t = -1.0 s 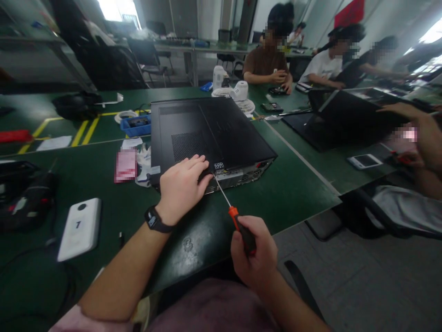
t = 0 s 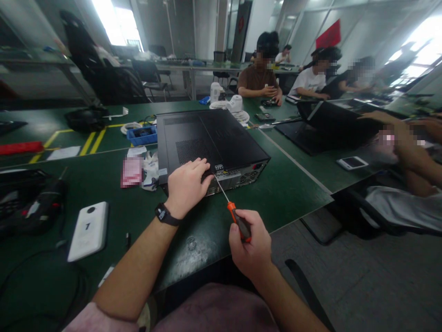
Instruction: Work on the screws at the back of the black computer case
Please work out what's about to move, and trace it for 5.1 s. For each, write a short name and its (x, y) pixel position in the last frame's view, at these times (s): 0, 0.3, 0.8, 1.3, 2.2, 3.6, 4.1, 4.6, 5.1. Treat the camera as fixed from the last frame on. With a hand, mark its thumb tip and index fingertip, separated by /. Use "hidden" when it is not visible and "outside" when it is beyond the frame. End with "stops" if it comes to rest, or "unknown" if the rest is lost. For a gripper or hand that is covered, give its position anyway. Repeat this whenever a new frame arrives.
right hand: (235, 224)/(235, 213) (238, 223)/(238, 213) (240, 221)/(243, 211) (241, 220)/(243, 212) (243, 221)/(245, 211) (244, 221)/(246, 210) (242, 221)/(245, 210) (245, 220)/(247, 209) (244, 219)/(242, 210)

